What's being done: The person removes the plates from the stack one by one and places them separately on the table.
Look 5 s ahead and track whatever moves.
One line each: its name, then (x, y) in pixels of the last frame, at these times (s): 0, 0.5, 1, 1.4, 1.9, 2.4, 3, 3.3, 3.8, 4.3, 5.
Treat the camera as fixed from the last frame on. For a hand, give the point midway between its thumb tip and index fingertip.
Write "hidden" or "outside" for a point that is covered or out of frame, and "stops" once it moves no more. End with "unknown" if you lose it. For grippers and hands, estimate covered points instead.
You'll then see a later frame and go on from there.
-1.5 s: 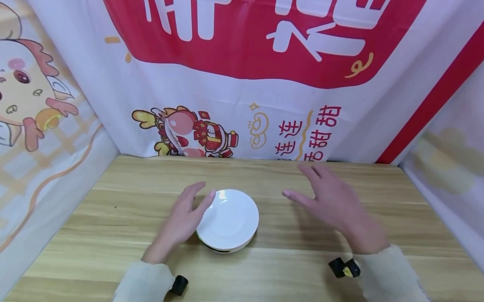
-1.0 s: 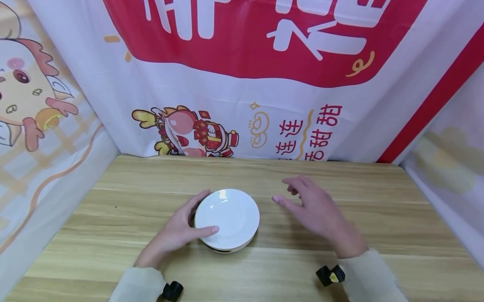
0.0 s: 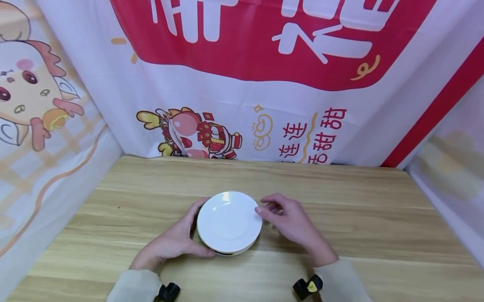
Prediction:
right hand: (255, 205) (252, 213) (253, 211) (254, 213) stops

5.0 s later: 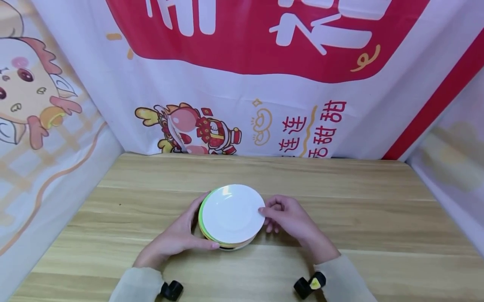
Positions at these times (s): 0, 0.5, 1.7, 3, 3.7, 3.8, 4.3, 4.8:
white plate: (234, 214) (233, 214) (246, 207) (254, 200) (257, 197) (259, 196) (272, 184) (292, 179)
right hand: (257, 209) (256, 209) (269, 197) (276, 193) (280, 191) (281, 190) (295, 182) (312, 179)

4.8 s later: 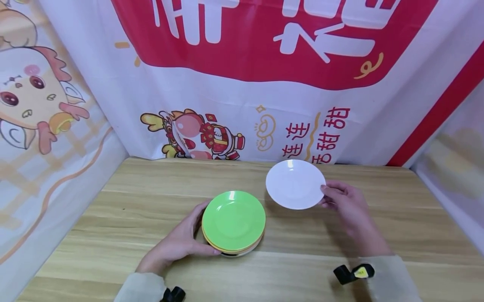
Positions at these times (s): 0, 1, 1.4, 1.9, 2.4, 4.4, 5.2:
white plate: (296, 185) (325, 186) (337, 187) (344, 186) (357, 184) (387, 187) (388, 187)
right hand: (316, 184) (343, 192) (357, 195) (364, 195) (375, 195) (402, 204) (403, 203)

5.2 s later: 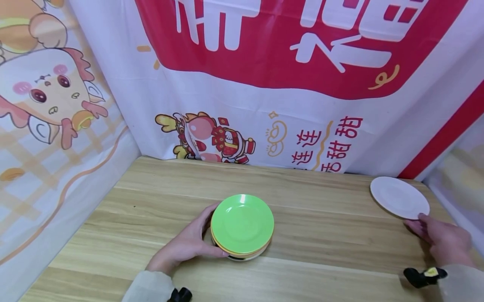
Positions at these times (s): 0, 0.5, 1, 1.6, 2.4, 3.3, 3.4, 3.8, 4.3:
right hand: (415, 216) (413, 200) (363, 192) (304, 204) (268, 215) stops

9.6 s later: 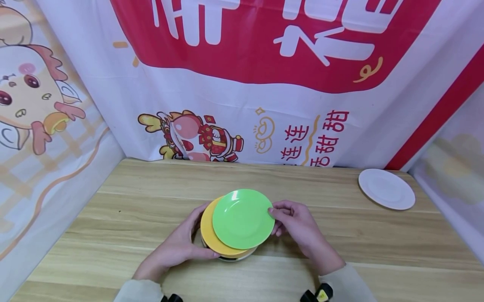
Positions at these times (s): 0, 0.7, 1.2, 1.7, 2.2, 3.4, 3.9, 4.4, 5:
green plate: (244, 219) (247, 214) (249, 212) (249, 212) (248, 214) hidden (247, 214) (248, 213) (254, 207)

